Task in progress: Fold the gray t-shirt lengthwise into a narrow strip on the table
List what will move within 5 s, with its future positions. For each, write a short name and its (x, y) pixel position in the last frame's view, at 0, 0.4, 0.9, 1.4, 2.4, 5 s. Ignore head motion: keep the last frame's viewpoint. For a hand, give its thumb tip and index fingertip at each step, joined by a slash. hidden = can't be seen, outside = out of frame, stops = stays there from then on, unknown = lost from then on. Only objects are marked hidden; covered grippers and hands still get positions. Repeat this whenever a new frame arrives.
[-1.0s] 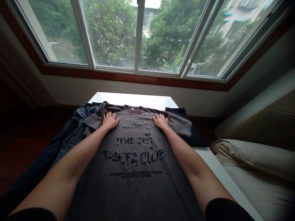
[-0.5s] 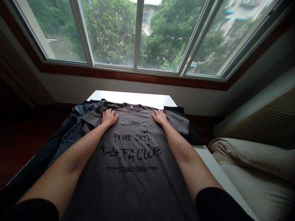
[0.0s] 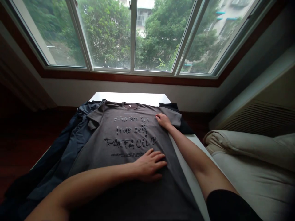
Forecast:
gray printed t-shirt: (130, 150) (131, 152) (129, 151) (129, 150) (124, 152) (119, 152)
left hand: (163, 179)/(168, 165) outside outside (193, 218)/(196, 215) (163, 219)/(158, 215) (148, 219)/(145, 214)
right hand: (156, 118)/(155, 117) (155, 121)/(154, 117) (178, 118)/(179, 116) (176, 119)/(179, 118) (148, 96)/(150, 94) (127, 113)/(129, 110)

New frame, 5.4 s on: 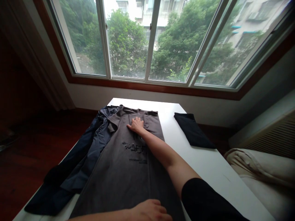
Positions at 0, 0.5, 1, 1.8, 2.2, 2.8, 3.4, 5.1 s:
left hand: outside outside outside outside outside (167, 215)/(168, 214) outside/(178, 205) unknown
right hand: (128, 124)/(132, 121) (136, 118)/(136, 118) unknown

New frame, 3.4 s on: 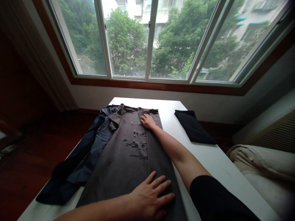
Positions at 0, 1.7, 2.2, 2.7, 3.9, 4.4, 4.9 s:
gray printed t-shirt: (137, 153) (137, 153) (142, 153) (158, 153) (153, 152) (166, 156) (171, 160)
right hand: (141, 122)/(141, 117) (155, 115)/(155, 113) (161, 112)/(159, 109) (174, 116)/(172, 114) unknown

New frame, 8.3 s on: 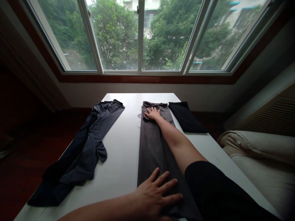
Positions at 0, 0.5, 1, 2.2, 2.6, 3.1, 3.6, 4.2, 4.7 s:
gray printed t-shirt: (161, 146) (162, 146) (162, 147) (161, 147) (158, 142) (159, 141) (160, 140) (161, 144) (159, 141)
left hand: outside/(184, 194) (170, 198)/(175, 178) (143, 145)/(142, 136) (158, 219)/(169, 200) (144, 178)/(150, 167) (145, 179)/(151, 160) (143, 180)/(152, 161) (145, 180)/(154, 162) (146, 180)/(155, 162)
right hand: (145, 112)/(148, 108) (155, 121)/(154, 116) (161, 141)/(158, 132) (144, 113)/(143, 109) (142, 108)/(142, 105) (140, 106)/(141, 104) (151, 108)/(154, 105) (157, 107)/(160, 105) (158, 105)/(160, 104)

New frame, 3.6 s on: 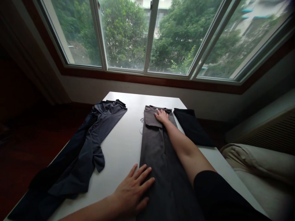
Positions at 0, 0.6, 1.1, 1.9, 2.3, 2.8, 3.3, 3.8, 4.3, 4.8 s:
gray printed t-shirt: (164, 152) (164, 156) (162, 152) (162, 153) (166, 160) (168, 167) (171, 170) stops
left hand: (144, 203)/(156, 181) (146, 204)/(158, 183) (146, 202)/(158, 181) (147, 202)/(159, 181) outside/(171, 209) outside outside (123, 220)/(128, 220) (132, 217)/(136, 217) outside/(163, 206)
right hand: (155, 114)/(159, 111) (162, 114)/(165, 112) (163, 112)/(166, 111) (165, 114)/(165, 111) (158, 140)/(154, 132) outside/(177, 209) (181, 191)/(173, 181) (157, 146)/(155, 135) outside (169, 202)/(160, 184)

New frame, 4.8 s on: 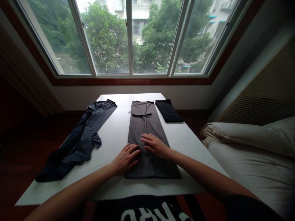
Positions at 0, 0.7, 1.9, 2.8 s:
left hand: (137, 162)/(142, 152) (136, 164)/(139, 149) (152, 169)/(158, 156) (153, 171)/(161, 159)
right hand: (145, 149)/(140, 141) (149, 128)/(149, 122) (151, 125)/(149, 121) (148, 121)/(148, 117)

